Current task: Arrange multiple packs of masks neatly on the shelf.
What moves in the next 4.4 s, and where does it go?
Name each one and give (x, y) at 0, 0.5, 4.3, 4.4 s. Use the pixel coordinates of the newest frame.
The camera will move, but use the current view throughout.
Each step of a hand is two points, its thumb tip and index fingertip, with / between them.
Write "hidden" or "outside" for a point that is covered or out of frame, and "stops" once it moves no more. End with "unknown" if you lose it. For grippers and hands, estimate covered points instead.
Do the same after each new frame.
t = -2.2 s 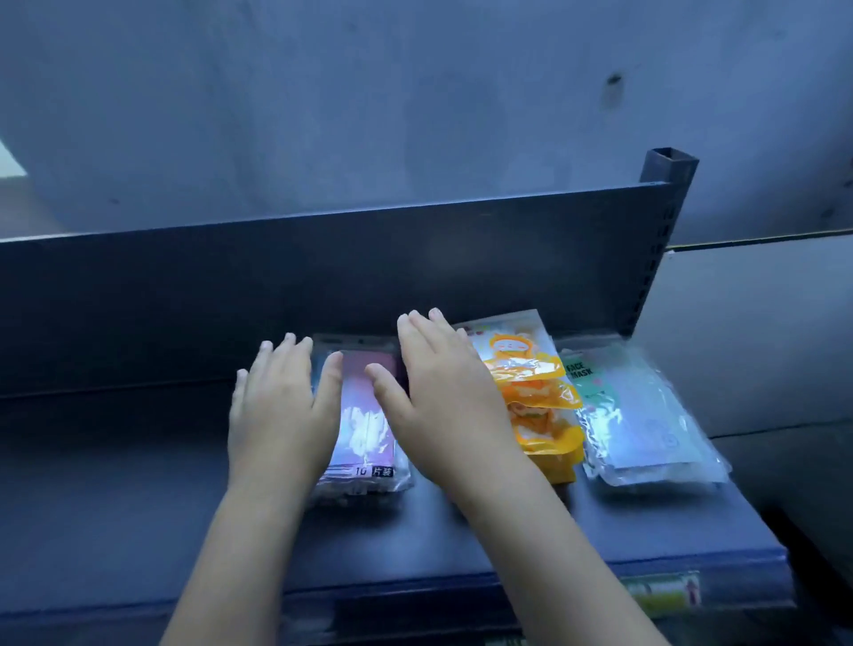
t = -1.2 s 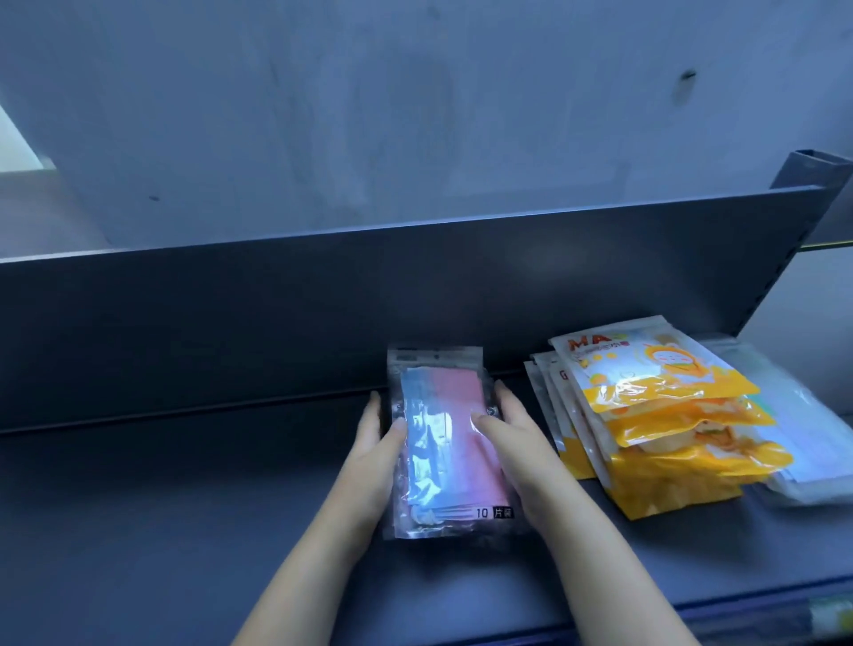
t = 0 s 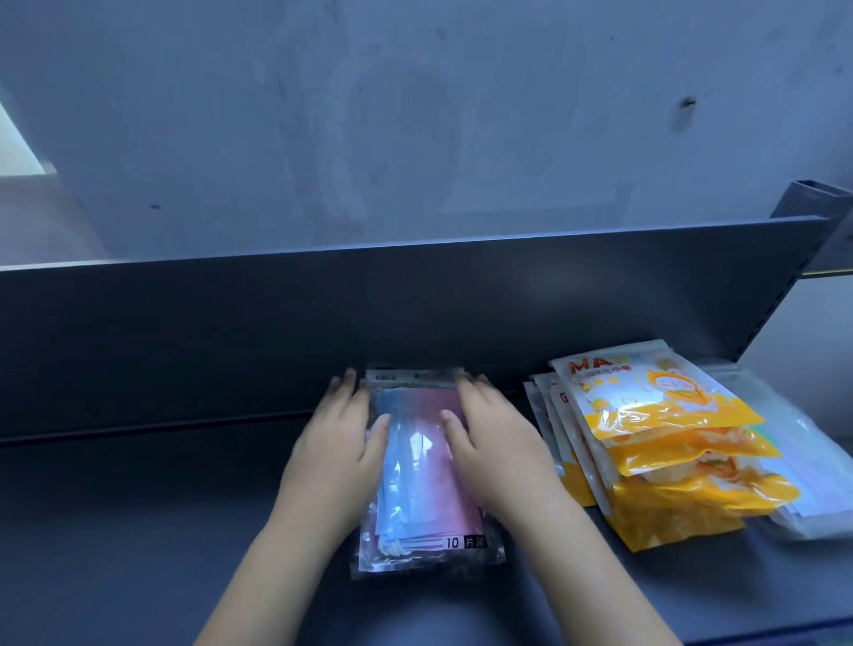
stack of pink-blue mask packs: (421, 470) (443, 463) stops
stack of orange-white mask packs: (656, 430) (656, 430) (583, 416) (586, 417)
left hand: (380, 409)/(357, 371) (537, 377)/(491, 324) (560, 396)/(561, 410) (559, 397)/(561, 410)
right hand: (449, 405)/(461, 360) (560, 368)/(574, 319) (662, 390)/(633, 402) (669, 388)/(629, 397)

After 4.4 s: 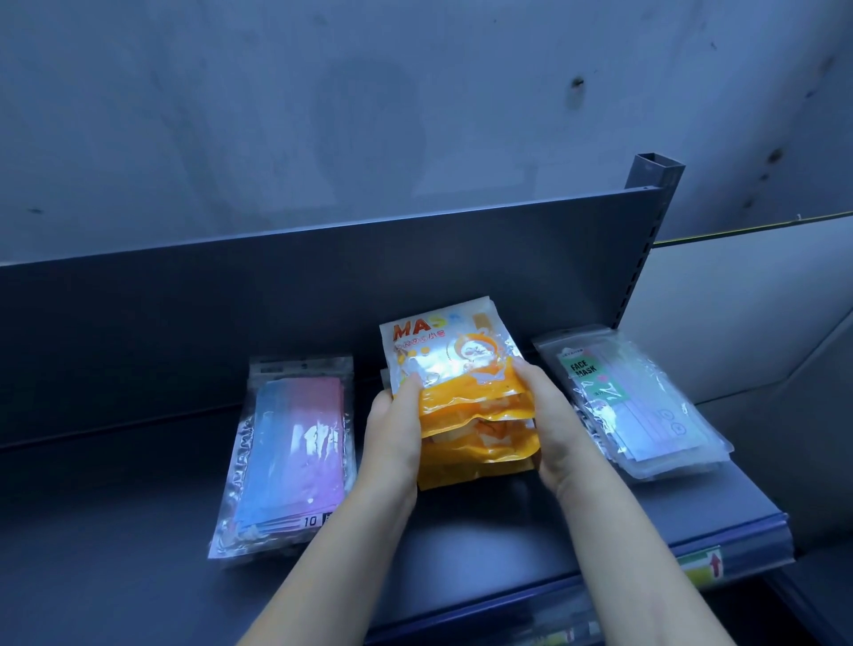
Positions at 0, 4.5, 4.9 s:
left hand: (416, 374)/(424, 385) (393, 382)/(399, 346) (347, 400)/(315, 357)
right hand: (514, 355)/(485, 367) (512, 359)/(521, 333) (372, 385)/(392, 339)

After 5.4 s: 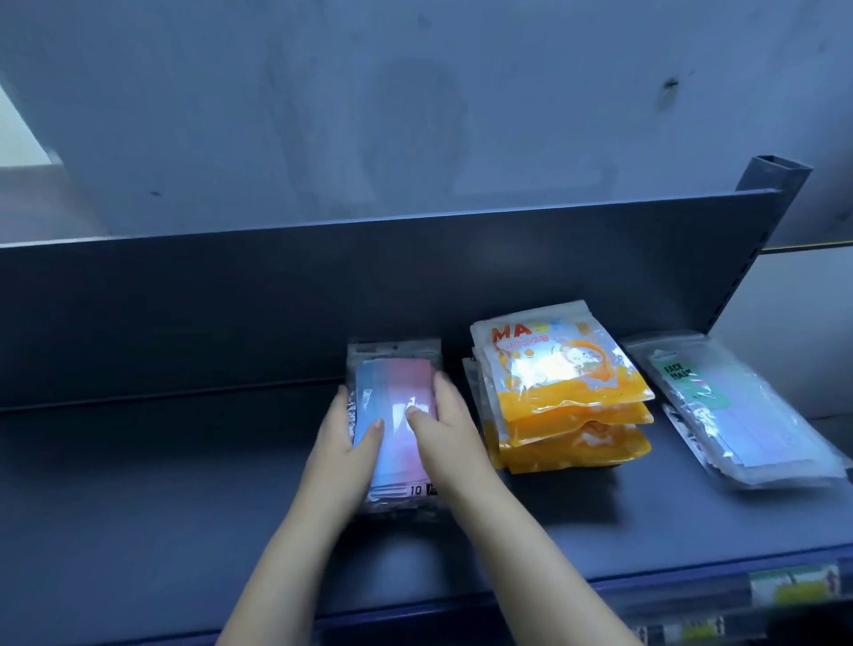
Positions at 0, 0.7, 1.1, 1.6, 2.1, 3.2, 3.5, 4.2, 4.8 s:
stack of pink-blue mask packs: (396, 424) (380, 433) (438, 437) stops
stack of clear green-label mask packs: (736, 410) (736, 410) (736, 410) (736, 410) (736, 410) (760, 409) (745, 410) stops
left hand: (380, 418)/(348, 381) (357, 422)/(361, 397) (353, 406)/(315, 360) (471, 356)/(409, 301) (787, 342)/(684, 302) (699, 403)/(698, 364) (687, 400)/(651, 363) (685, 385)/(634, 370) (679, 379)/(632, 363)
right hand: (413, 407)/(437, 365) (412, 419)/(443, 385) (378, 400)/(401, 355) (473, 344)/(479, 296) (788, 326)/(753, 296) (766, 373)/(740, 357) (757, 376)/(735, 354) (754, 372)/(719, 359) (749, 373)/(730, 350)

